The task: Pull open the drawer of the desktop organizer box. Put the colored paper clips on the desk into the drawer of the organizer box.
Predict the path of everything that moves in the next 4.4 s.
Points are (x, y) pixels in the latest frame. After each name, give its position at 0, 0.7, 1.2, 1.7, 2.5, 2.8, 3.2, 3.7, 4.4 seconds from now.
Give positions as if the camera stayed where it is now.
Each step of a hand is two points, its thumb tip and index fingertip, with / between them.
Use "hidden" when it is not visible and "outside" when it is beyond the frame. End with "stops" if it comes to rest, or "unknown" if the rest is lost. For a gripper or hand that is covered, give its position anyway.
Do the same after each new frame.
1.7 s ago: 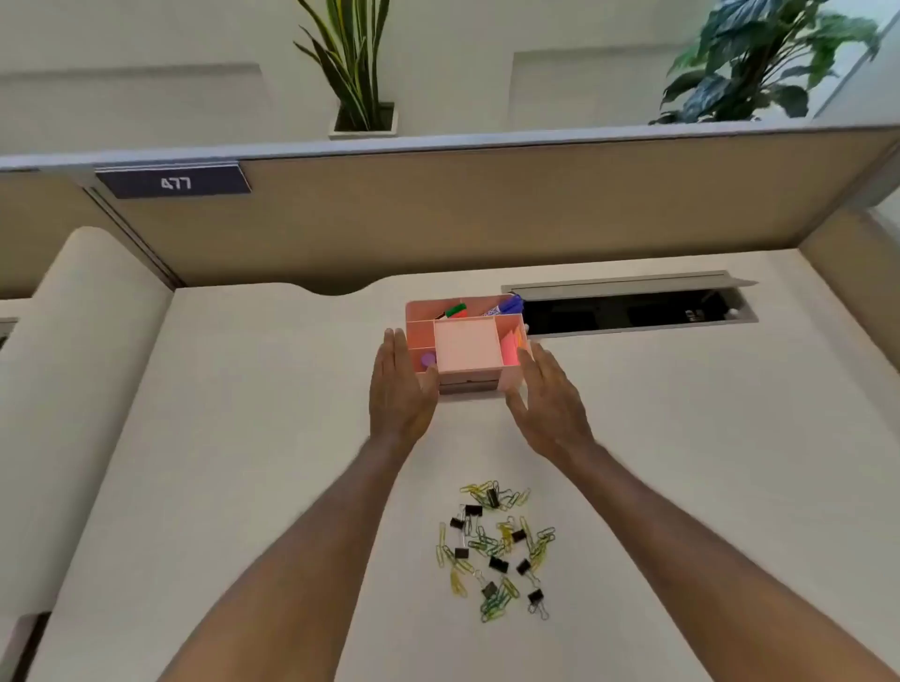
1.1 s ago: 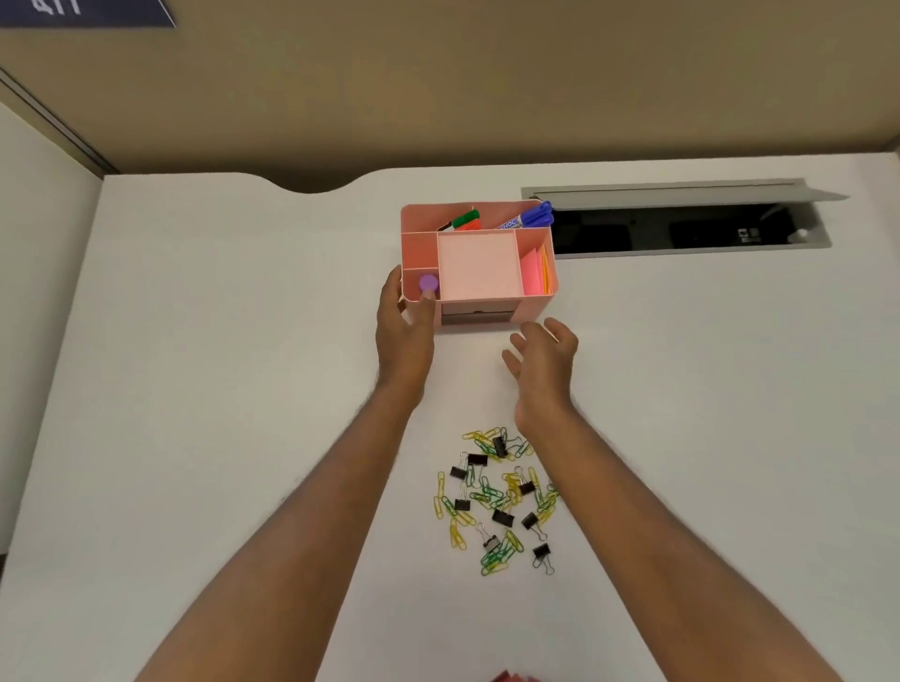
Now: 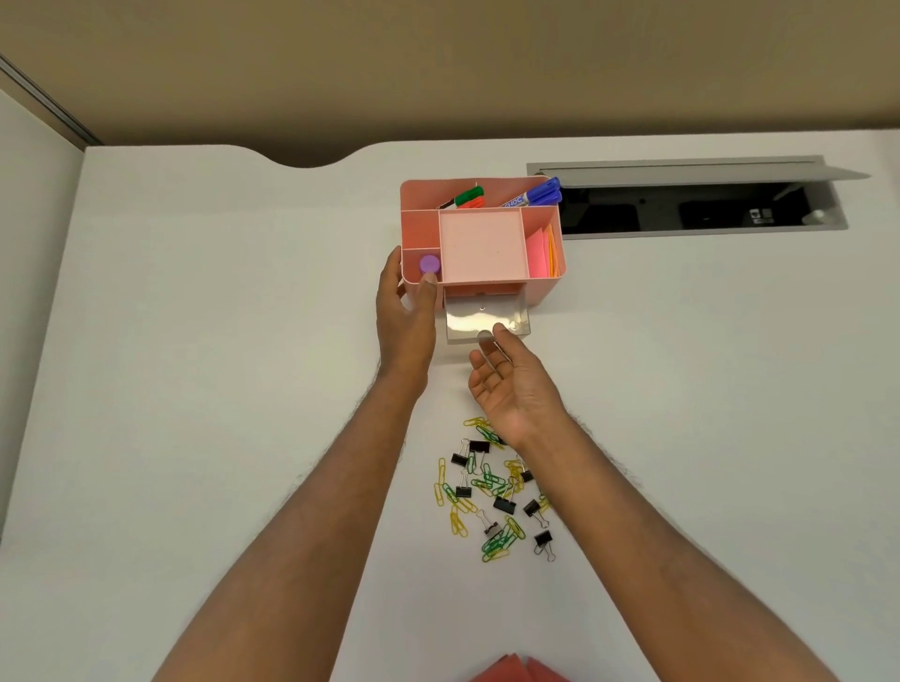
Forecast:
bunch of green paper clips: hidden hidden hidden hidden hidden hidden (498, 481) (524, 444) (499, 330)
bunch of yellow and green paper clips: hidden hidden hidden hidden hidden (460, 490) (462, 495) (461, 473) (473, 301)
left hand: (430, 266)/(400, 247) (437, 477)/(432, 448) (462, 524)/(445, 477) (474, 534)/(460, 486) (448, 516)/(455, 515) (447, 515)/(456, 491) (447, 511)/(457, 506) (456, 490)/(460, 484) (463, 314)/(470, 306)
right hand: (488, 328)/(481, 334) (540, 465)/(539, 438) (512, 498)/(525, 462) (494, 506)/(504, 494) (492, 519)/(496, 468) (497, 499)/(491, 469) (516, 497)/(505, 481) (531, 449)/(522, 446) (531, 329)/(516, 317)

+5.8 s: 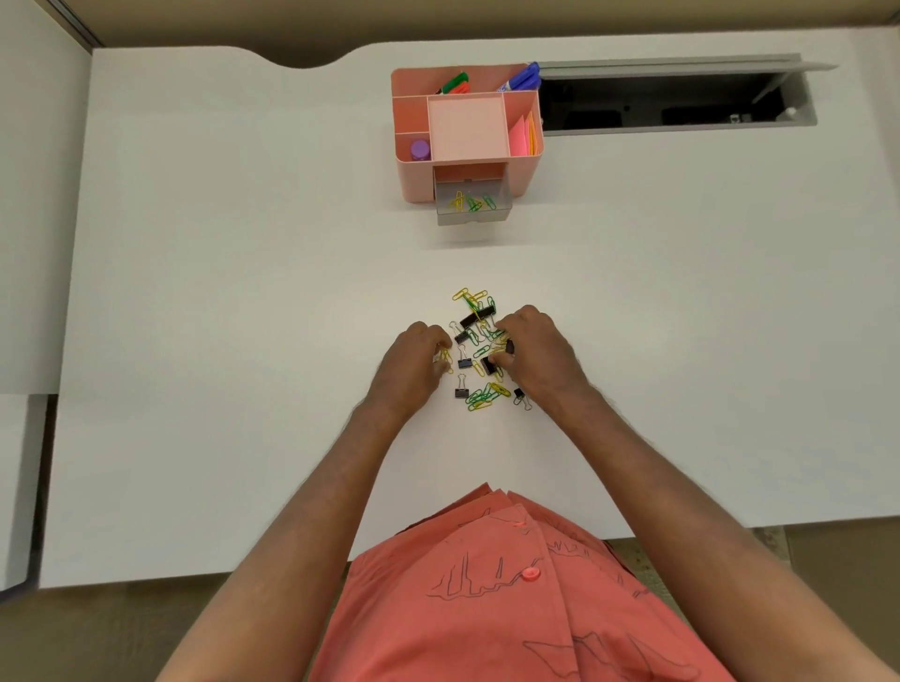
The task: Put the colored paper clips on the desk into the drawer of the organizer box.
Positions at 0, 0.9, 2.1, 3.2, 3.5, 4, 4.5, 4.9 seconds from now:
bunch of green paper clips: hidden (493, 348) (486, 350) (500, 301) (484, 182) (479, 200) (479, 200) hidden
bunch of yellow paper clips: (443, 357) (456, 358) (454, 356) (445, 348) (448, 274) (473, 172) (465, 194) (465, 194)
left hand: (446, 364)/(447, 346) (447, 359)/(447, 355) (446, 358)/(450, 357) (446, 350)/(445, 349) (447, 281)/(445, 280) (464, 176)/(466, 170) (469, 314)/(466, 296) (469, 330)/(466, 318)
right hand: (492, 354)/(500, 330) (500, 358)/(498, 346) (495, 360)/(486, 347) (503, 298)/(498, 291) (488, 185)/(483, 180) (531, 214)/(513, 202) (509, 323)/(499, 303) (495, 333)/(486, 313)

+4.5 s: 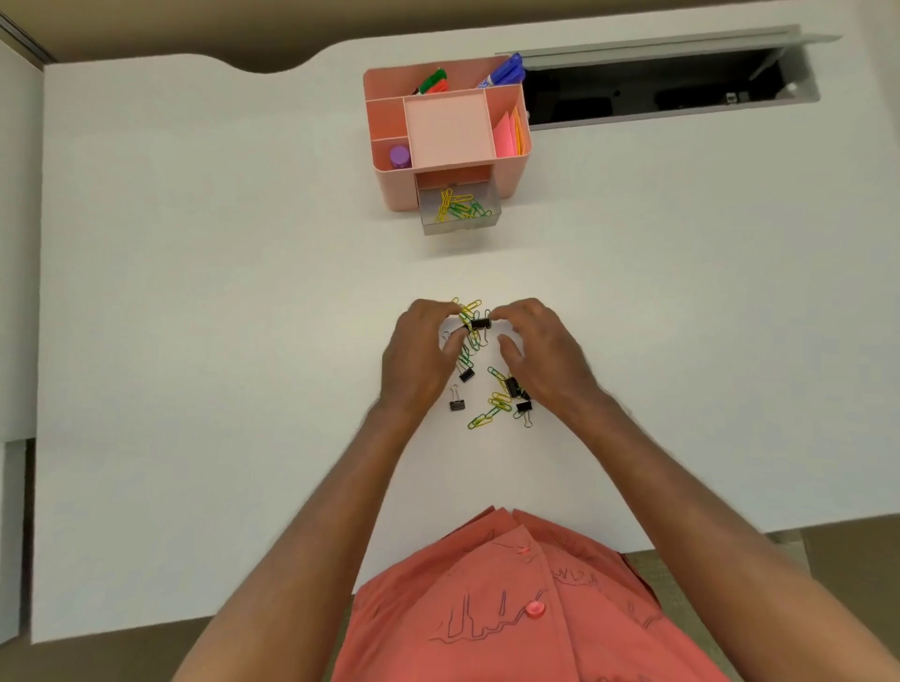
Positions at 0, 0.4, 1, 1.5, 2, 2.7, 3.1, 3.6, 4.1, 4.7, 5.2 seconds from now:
bunch of yellow and green paper clips: hidden hidden hidden (466, 326) (475, 337) (463, 303) (442, 232) (448, 197) hidden hidden hidden
bunch of colored paper clips: hidden hidden hidden hidden (484, 340) (490, 285) (469, 189) hidden hidden hidden hidden
black binder clip: (460, 336) (461, 337) (429, 318) hidden hidden hidden (432, 334) stops
black binder clip: (481, 323) (485, 327) (530, 305) (526, 307) stops
left hand: (463, 330)/(459, 311) (464, 345)/(460, 332) (409, 322)/(419, 314) (464, 340)/(459, 294) (454, 336)/(468, 331) (454, 315)/(459, 309) (433, 241)/(440, 234) (438, 201)/(450, 189) (480, 383)/(472, 341) (472, 372)/(486, 362) (462, 353)/(478, 345)
right hand: (507, 337)/(494, 315) (492, 346)/(482, 326) (533, 313)/(522, 305) (477, 358)/(470, 306) (485, 344)/(485, 342) (496, 278)/(494, 278) (484, 190)/(474, 186) (525, 295)/(514, 292) (545, 398)/(523, 355) (544, 385)/(529, 373) (545, 365)/(544, 368)

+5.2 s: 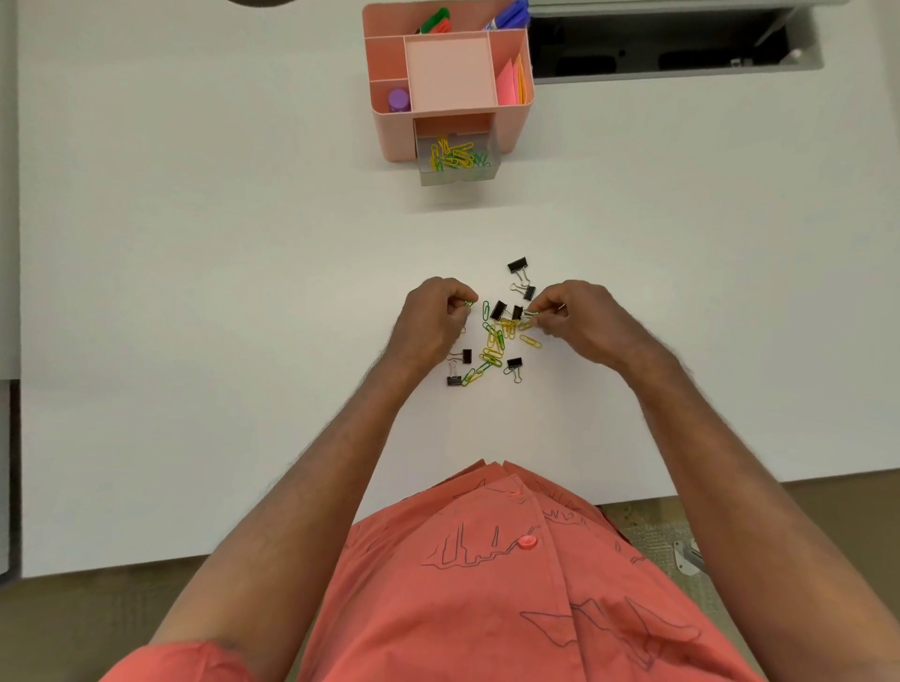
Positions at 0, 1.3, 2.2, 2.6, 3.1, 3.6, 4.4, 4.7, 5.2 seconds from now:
bunch of green paper clips: (534, 311) (494, 162) hidden hidden hidden hidden hidden hidden hidden
bunch of colored paper clips: (467, 304) (436, 145) hidden hidden hidden hidden hidden hidden hidden
bunch of yellow paper clips: hidden hidden hidden (527, 328) (517, 320) (519, 323) (465, 139) hidden hidden
bunch of colored paper clips: hidden hidden (492, 333) (496, 336) hidden hidden (455, 270) (429, 162) hidden
left hand: (456, 305)/(471, 298) (442, 145)/(447, 135) (493, 338)/(485, 298) (485, 333)/(488, 330) (475, 338)/(476, 324) (464, 334)/(474, 328) (453, 275)/(456, 272) (429, 172)/(430, 167) (453, 166)/(454, 154)
right hand: (537, 319)/(536, 322) (511, 155)/(500, 150) (556, 296)/(554, 279) (517, 339)/(540, 309) (529, 328)/(525, 318) (537, 336)/(529, 328) (486, 133)/(466, 129) (496, 129)/(472, 131) (549, 269)/(533, 263)

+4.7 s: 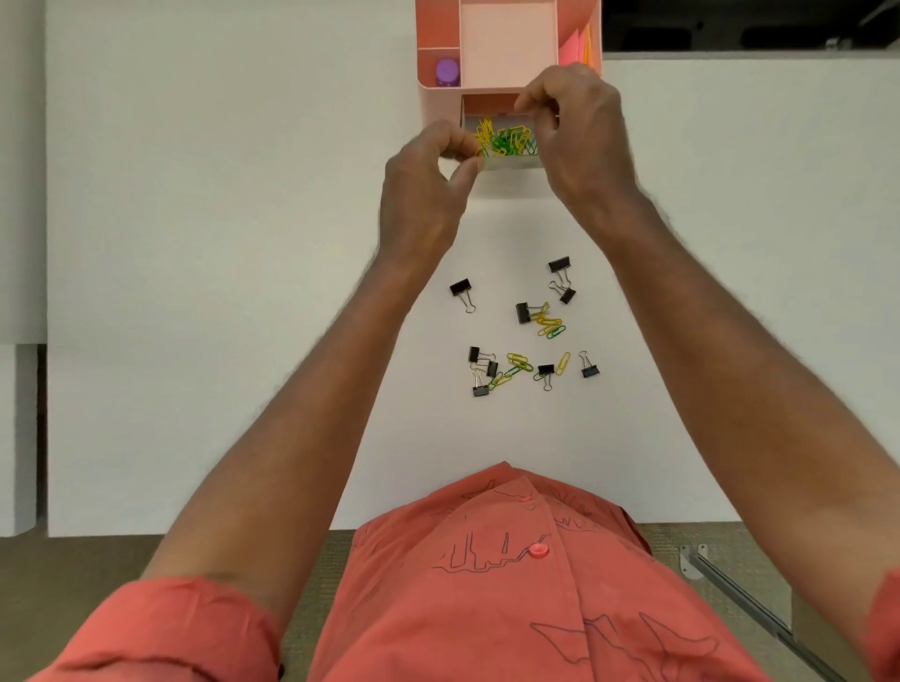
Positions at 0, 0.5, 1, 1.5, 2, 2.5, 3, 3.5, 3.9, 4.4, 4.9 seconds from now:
bunch of yellow paper clips: (546, 321) (546, 321) (550, 325) (562, 328) (560, 333) (568, 322) (565, 170) (516, 140) hidden hidden hidden
bunch of yellow and green paper clips: (517, 363) (517, 363) (517, 363) (517, 363) (521, 361) (531, 359) (509, 286) (497, 124) hidden hidden hidden
left hand: (477, 160)/(478, 155) (504, 154)/(506, 141) (524, 327)/(522, 297) (507, 319)/(515, 295) (522, 367)/(524, 331) (521, 355)/(526, 353) (501, 288)/(504, 284) (488, 131)/(491, 122) (503, 155)/(512, 145) (521, 368)/(520, 343) (499, 376)/(511, 379)
right hand: (556, 114)/(528, 114) (596, 275)/(580, 266) (539, 332)/(545, 298) (553, 331)/(557, 319) (564, 343)/(560, 329) (566, 332)/(560, 328) (566, 177)/(555, 168) (562, 130)/(535, 126) (599, 288)/(580, 281) (571, 387)/(560, 334) (570, 356)/(568, 351)

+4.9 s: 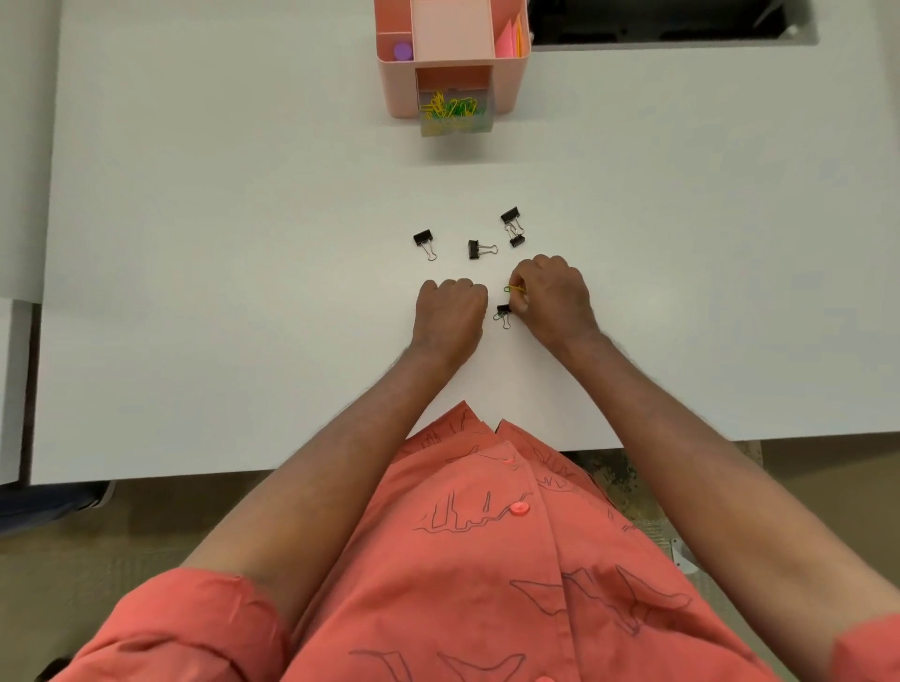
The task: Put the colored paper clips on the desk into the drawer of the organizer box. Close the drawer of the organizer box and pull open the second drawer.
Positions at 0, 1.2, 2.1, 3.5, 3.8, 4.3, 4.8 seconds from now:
clear plastic drawer: (456, 111) (456, 111) (456, 111) (456, 111) (456, 111) (456, 111) (450, 82)
bunch of colored paper clips: (516, 290) (519, 299) (511, 317) (454, 76) hidden hidden hidden
bunch of colored paper clips: hidden (473, 336) (467, 336) (421, 70) hidden hidden hidden
small black binder clip: (503, 309) (511, 301) (522, 284) stops
left hand: (461, 314)/(472, 317) (457, 342)/(462, 336) (451, 339)/(456, 333) (413, 76)/(417, 69) (390, 79)/(387, 74) (399, 55)/(383, 56) (399, 58)/(381, 41)
right hand: (524, 295)/(523, 291) (509, 308)/(512, 300) (520, 318)/(519, 318) (479, 79)/(457, 80) (473, 69)/(454, 71) (488, 126)/(475, 134) (493, 38)/(460, 74)

